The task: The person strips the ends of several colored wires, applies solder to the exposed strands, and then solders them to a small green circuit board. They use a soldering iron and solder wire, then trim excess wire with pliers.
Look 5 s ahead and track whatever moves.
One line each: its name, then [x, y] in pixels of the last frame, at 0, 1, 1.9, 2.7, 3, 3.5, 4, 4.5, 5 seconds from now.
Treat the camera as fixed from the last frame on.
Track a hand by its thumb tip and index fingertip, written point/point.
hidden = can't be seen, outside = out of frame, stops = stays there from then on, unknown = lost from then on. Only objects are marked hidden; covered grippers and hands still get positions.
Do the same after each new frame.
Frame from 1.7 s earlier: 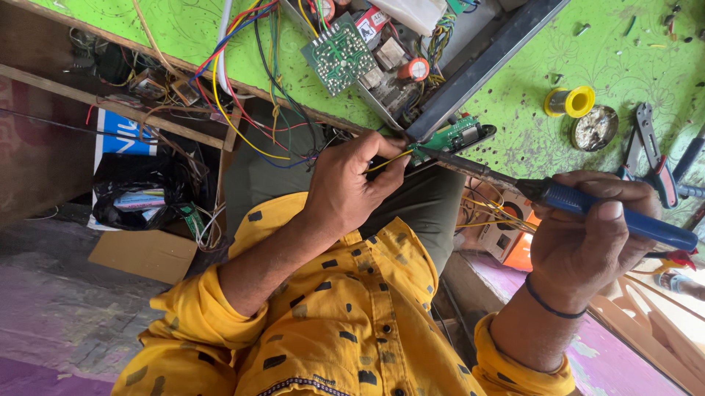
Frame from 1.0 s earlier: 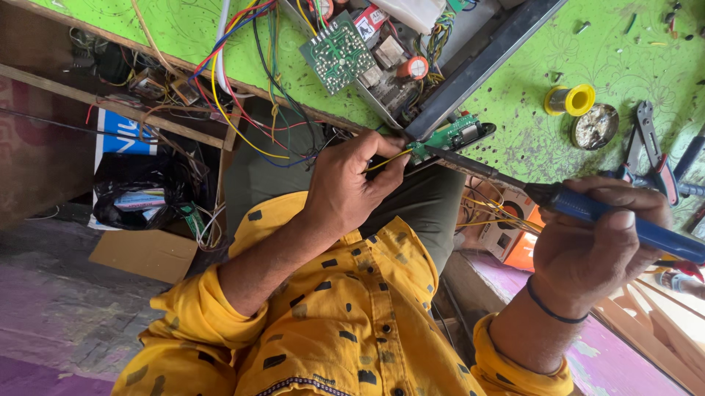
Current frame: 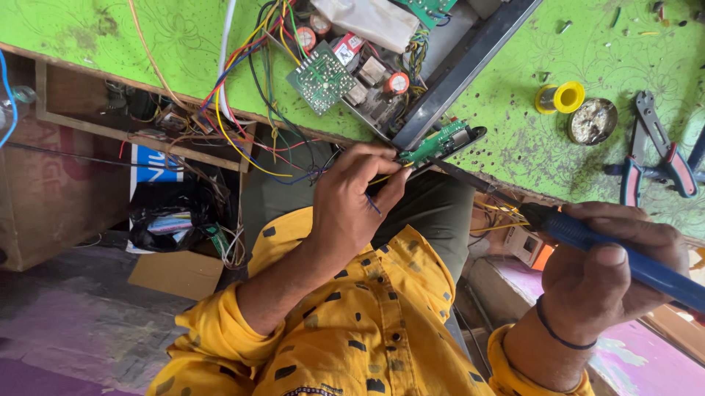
blue-handled soldering iron: [567, 230] [524, 163] [559, 253] [535, 233] [532, 230] [534, 232] [532, 231] [534, 233] [558, 246]
short yellow wire: [381, 179] [421, 191] [379, 184] stops
left hand: [404, 173]/[392, 167] [417, 195]/[409, 182] [406, 171]/[390, 169] stops
right hand: [615, 254]/[611, 243] [444, 195]/[447, 191] [602, 282]/[606, 259] [566, 252]/[574, 242] [568, 254]/[569, 236] [572, 256]/[577, 242] [570, 256]/[574, 242] [572, 258]/[579, 243] [600, 277]/[611, 258]

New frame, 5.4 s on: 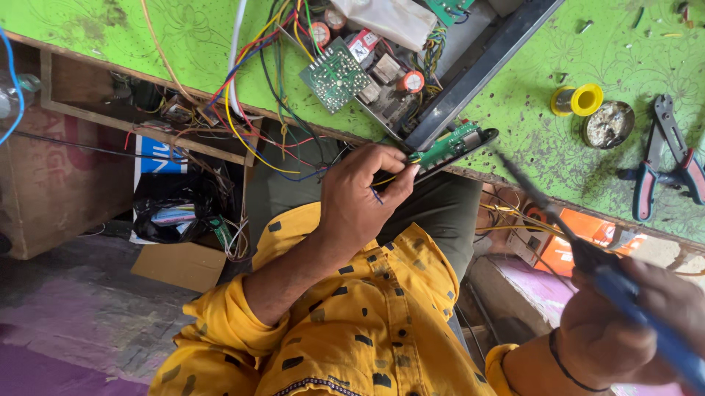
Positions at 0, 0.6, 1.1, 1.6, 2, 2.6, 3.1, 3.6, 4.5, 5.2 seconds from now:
blue-handled soldering iron: [609, 282] [487, 170] [526, 172] [632, 261] [583, 204] [576, 199] [573, 194] [573, 193] [573, 194] [582, 204]
short blue wire: [378, 196] hidden hidden [408, 165] [413, 165] stops
left hand: [416, 171]/[397, 164] [399, 211]/[396, 169] [403, 192]/[391, 186] [412, 171]/[401, 171] stops
right hand: [640, 317]/[654, 291] [411, 221]/[401, 209] [448, 208]/[458, 201] [637, 267]/[665, 274] [606, 217]/[627, 215] [601, 212]/[616, 207] [602, 210]/[613, 203] [607, 209]/[615, 201] [617, 213]/[615, 202] [630, 227]/[620, 212]

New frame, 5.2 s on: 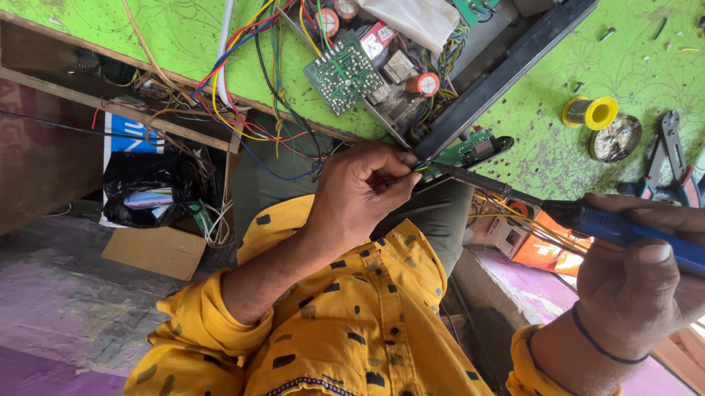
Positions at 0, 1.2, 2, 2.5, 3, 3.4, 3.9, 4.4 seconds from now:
blue-handled soldering iron: [586, 219] outside hidden hidden hidden hidden hidden hidden
small green circuit board with black faceplate: [469, 150] [418, 150] [417, 157] [437, 137] [473, 114] [466, 117] [458, 119] [456, 120]
short yellow wire: hidden [360, 177] [360, 181] [374, 216] [465, 189] hidden hidden hidden
short blue wire: [416, 167] [355, 172] [349, 180] [407, 176] hidden hidden hidden hidden
left hand: [415, 178]/[404, 175] [352, 211]/[342, 191] [353, 203]/[343, 159] [406, 186]/[410, 173] [427, 179]/[444, 148] [432, 163]/[459, 136] [434, 164]/[451, 139] [437, 168]/[447, 149]
right hand: [635, 247]/[622, 229] outside unknown

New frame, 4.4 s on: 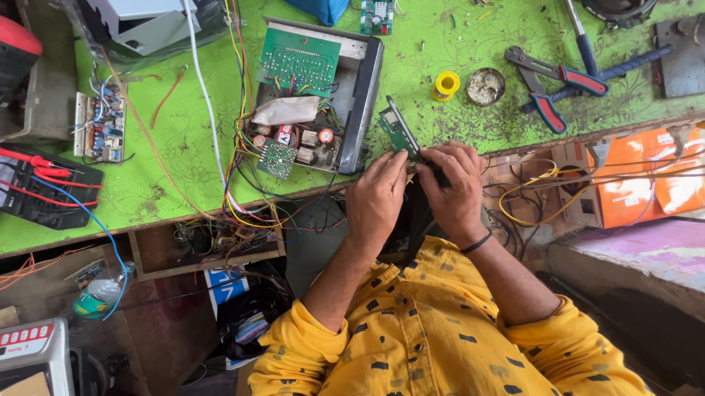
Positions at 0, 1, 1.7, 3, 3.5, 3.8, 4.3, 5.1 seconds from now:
short yellow wire: hidden hidden hidden hidden hidden hidden [391, 159] [406, 173]
left hand: [405, 165]/[402, 149] [399, 151]/[396, 144] [399, 166]/[397, 157] [397, 167]/[394, 152] [397, 158]/[390, 147] [391, 162]/[387, 153] [394, 168]/[383, 162] [393, 166]/[389, 158]

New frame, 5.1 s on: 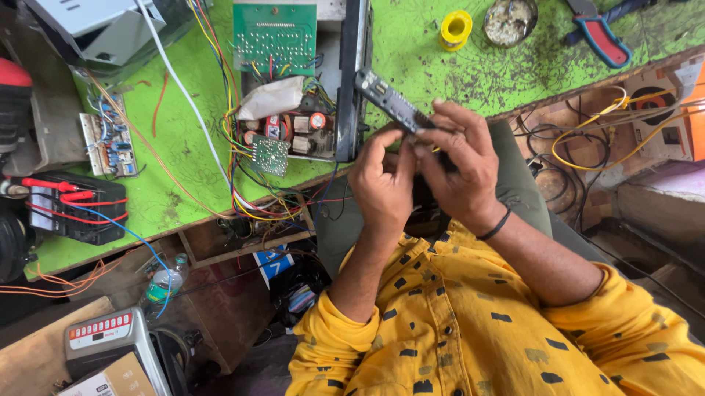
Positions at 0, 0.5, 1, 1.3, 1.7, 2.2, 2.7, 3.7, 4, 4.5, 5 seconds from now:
small green circuit board with black faceplate: [390, 102] [387, 126] [373, 69] [365, 60] [364, 58] [413, 106] [417, 104] [413, 104] stops
short yellow wire: [421, 148] [433, 155] [381, 175] [354, 148] [361, 144] hidden hidden hidden hidden hidden hidden
left hand: [407, 140]/[401, 133] [396, 157]/[393, 148] [366, 117]/[354, 96] [338, 73]/[329, 57] [355, 75]/[344, 57] [423, 148]/[424, 127] [425, 146]/[418, 130] [428, 139]/[419, 129] [427, 137]/[418, 127] [424, 141]/[418, 129] [427, 150]/[423, 132]
right hand: [422, 147]/[426, 133] [413, 158]/[437, 132] [403, 109]/[407, 67] [381, 61]/[378, 38] [384, 64]/[382, 46] [440, 141]/[449, 117] [441, 144]/[451, 125] stops

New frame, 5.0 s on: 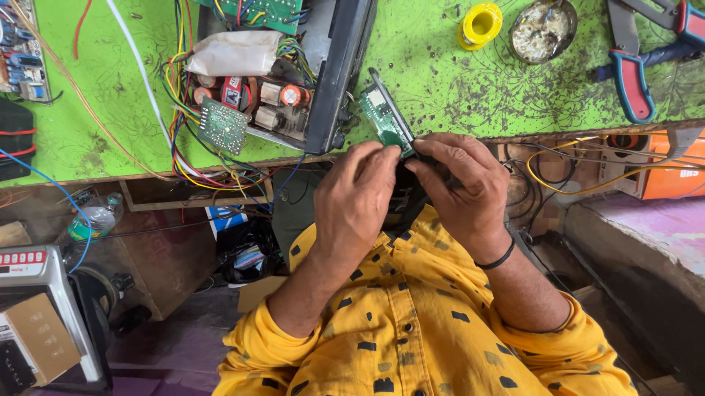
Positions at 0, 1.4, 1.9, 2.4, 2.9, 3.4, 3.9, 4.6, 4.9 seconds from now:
left hand: [392, 165]/[392, 145] [398, 159]/[397, 142] [394, 157]/[393, 140] [398, 152]/[389, 140] [390, 142]/[383, 129] [391, 152]/[390, 135] [382, 149]/[376, 138] [379, 149]/[376, 139] [388, 158]/[385, 141]
right hand: [411, 165]/[421, 144] [427, 158]/[419, 153] [428, 162]/[413, 150] [421, 155]/[427, 150] [414, 157]/[420, 145] stops

